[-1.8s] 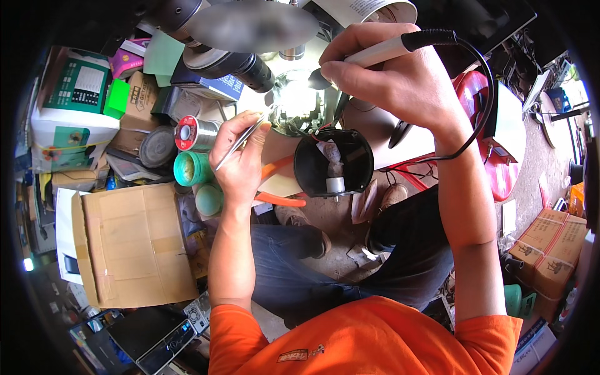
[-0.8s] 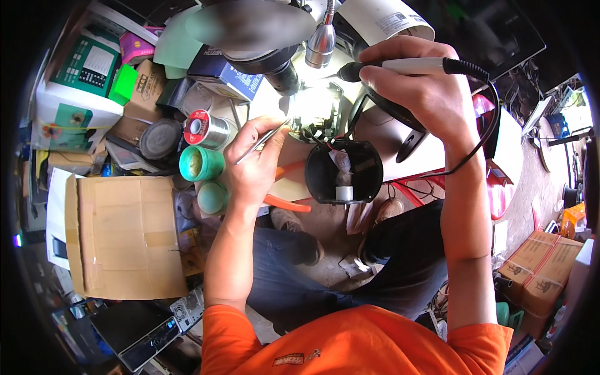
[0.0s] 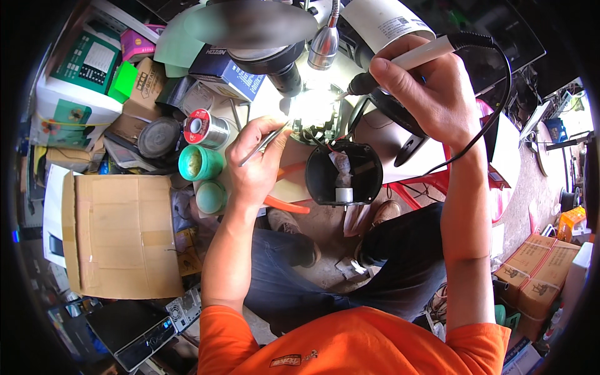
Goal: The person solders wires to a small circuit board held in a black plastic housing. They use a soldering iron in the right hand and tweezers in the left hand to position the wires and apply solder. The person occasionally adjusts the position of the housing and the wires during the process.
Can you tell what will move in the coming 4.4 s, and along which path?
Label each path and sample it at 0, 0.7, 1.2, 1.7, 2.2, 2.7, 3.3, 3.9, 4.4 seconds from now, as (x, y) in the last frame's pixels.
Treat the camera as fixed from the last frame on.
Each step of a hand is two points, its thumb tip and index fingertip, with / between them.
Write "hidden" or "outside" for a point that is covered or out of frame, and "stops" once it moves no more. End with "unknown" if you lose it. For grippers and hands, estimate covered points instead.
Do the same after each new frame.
soldering iron with white handle: (411, 59) (388, 65) (385, 70) (377, 81) (373, 79) (387, 72) stops
right hand: (366, 74)/(375, 67) (352, 79)/(355, 70) (351, 84)/(354, 76) (347, 94)/(350, 83) (347, 96)/(348, 85) (354, 87)/(357, 79) (350, 86)/(353, 77) stops

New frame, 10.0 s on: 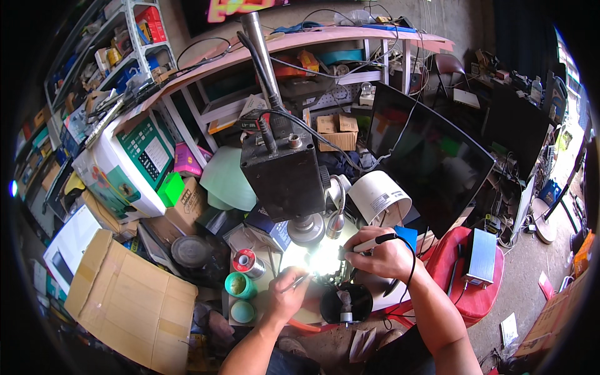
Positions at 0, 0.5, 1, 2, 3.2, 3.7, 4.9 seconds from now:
soldering iron with white handle: (364, 246) (364, 245) (364, 246) (364, 245) (380, 235) stops
right hand: (352, 258)/(348, 249) (352, 259)/(348, 249) (352, 258)/(348, 249) (351, 258)/(349, 249) (361, 249)/(358, 240) (360, 249)/(356, 238) (356, 250)/(356, 240)

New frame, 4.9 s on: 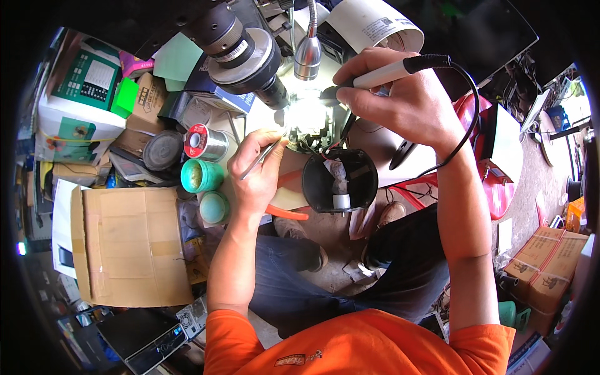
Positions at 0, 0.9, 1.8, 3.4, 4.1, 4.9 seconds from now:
soldering iron with white handle: (377, 77) (369, 84) (366, 95) (399, 92) (384, 98) (385, 97)
metal tweezers: (263, 156) (265, 155) (270, 158) (277, 169) hidden hidden
left hand: (283, 143)/(277, 134) (284, 144)/(278, 137) (289, 146)/(281, 141) (288, 156)/(294, 145) (289, 155)/(291, 147) (288, 154)/(288, 144)
right hand: (347, 98)/(344, 82) (348, 111)/(342, 96) (346, 114)/(342, 101) (367, 111)/(362, 95) (358, 114)/(354, 100) (358, 112)/(356, 100)

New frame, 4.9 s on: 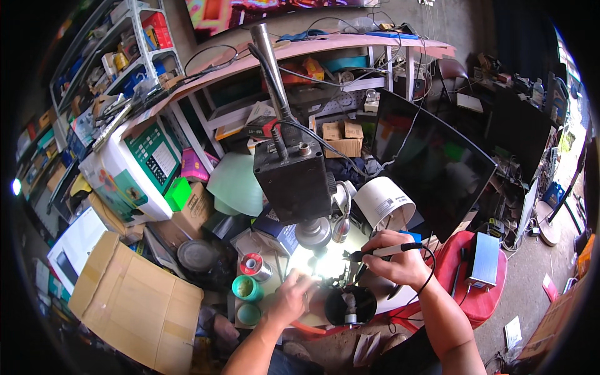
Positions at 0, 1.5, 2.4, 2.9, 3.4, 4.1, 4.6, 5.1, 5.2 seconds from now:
metal tweezers: hidden (317, 299) (289, 293) (293, 282) (293, 286) (299, 288) stops
left hand: (314, 288)/(316, 281) (312, 289)/(320, 280) (305, 279)/(306, 271) (304, 277)/(298, 268) (310, 281)/(304, 274) (315, 280)/(310, 273) stops
right hand: (367, 262)/(366, 254) (370, 262)/(369, 256) (371, 258)/(369, 248) (373, 252)/(371, 242) (370, 256)/(368, 244) stops

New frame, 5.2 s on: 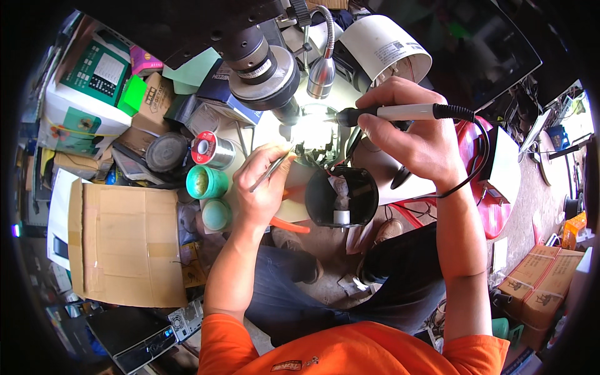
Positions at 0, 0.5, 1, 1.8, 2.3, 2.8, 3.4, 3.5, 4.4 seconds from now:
soldering iron with white handle: (399, 112) (397, 114) (386, 120) (383, 118) (381, 119) (382, 120) (380, 119) (380, 119) hidden
right hand: (368, 125)/(363, 107) (366, 127)/(363, 110) (361, 134)/(360, 119) stops

